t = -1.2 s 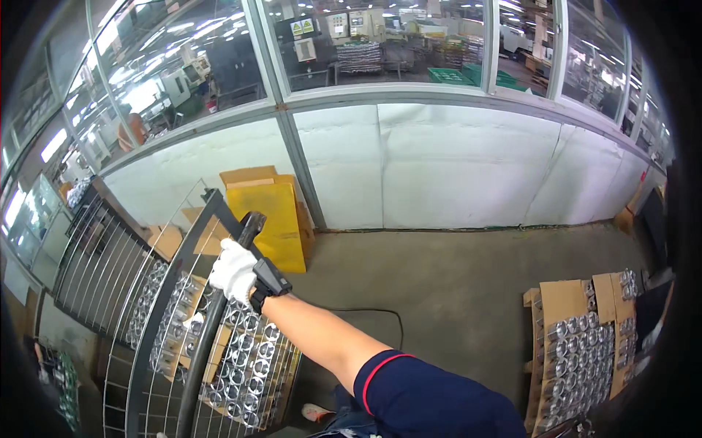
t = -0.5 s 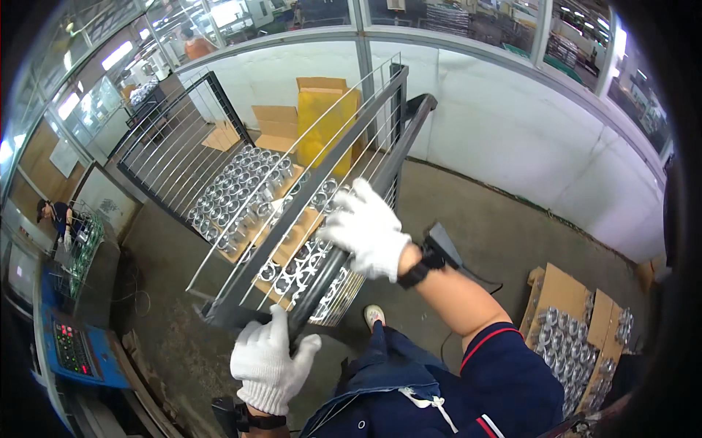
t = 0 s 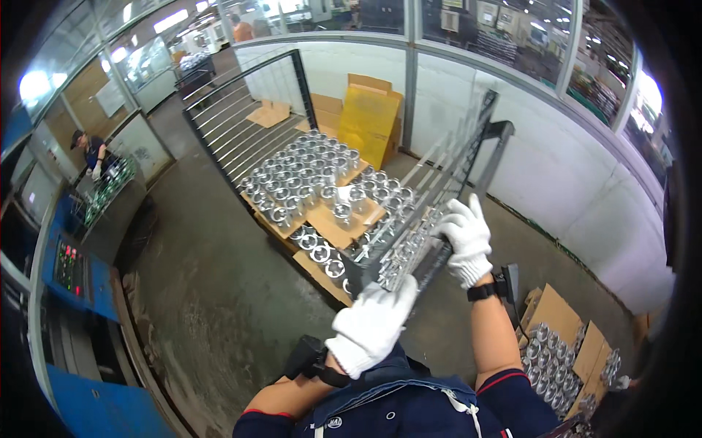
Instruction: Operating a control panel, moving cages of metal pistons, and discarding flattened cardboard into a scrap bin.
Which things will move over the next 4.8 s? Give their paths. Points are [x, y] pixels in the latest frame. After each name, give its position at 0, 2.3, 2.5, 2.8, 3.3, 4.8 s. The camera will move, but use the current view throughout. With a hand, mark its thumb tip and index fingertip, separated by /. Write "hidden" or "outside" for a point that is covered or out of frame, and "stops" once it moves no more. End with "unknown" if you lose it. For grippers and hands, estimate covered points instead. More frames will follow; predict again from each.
wire cage cart of metal pistons: [327, 199] [336, 186] stops
left hand: [398, 321]/[407, 278] [183, 227]/[186, 211] [163, 222]/[163, 213] [152, 200]/[155, 196] [135, 195]/[135, 196] [170, 124]/[168, 130]
right hand: [443, 237]/[441, 234] [307, 285]/[313, 293] [305, 298]/[312, 303] [244, 250]/[251, 255] [181, 184]/[189, 186] [215, 118]/[217, 119]

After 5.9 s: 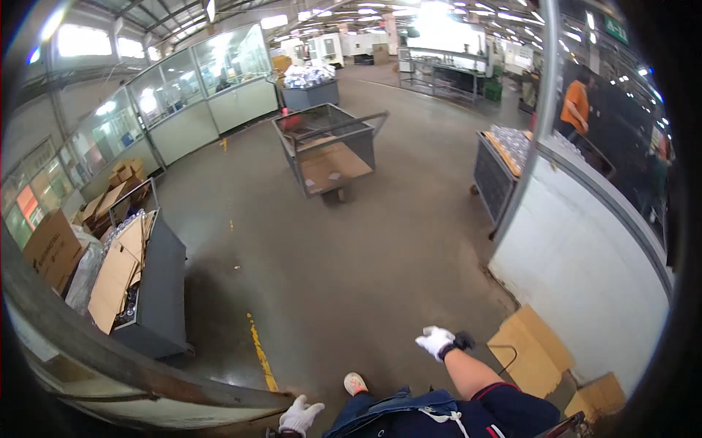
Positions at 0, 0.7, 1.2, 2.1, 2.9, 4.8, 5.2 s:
flattened cardboard sheet with white label: hidden hidden hidden [286, 152] [286, 152] hidden [166, 121]
left hand: [320, 405]/[299, 396] [285, 285]/[271, 289] [243, 242]/[231, 246] [243, 173]/[237, 176] [239, 156]/[237, 159] [212, 187]/[208, 198] [217, 194]/[220, 206]
right hand: [417, 344]/[424, 336] [383, 249]/[399, 246] [336, 150]/[349, 144] [332, 116]/[342, 110] [287, 126]/[299, 127] unknown

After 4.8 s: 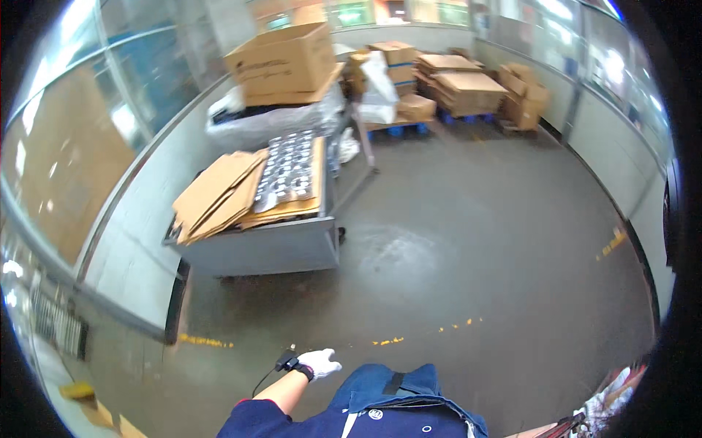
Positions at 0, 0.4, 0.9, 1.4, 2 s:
flattened cardboard sheet with white label: hidden [540, 122] [272, 82] [212, 192] [173, 212]
left hand: [343, 368]/[333, 352] [331, 375]/[318, 372] [311, 380]/[303, 390] [277, 370]/[276, 384] [263, 385]/[272, 406]

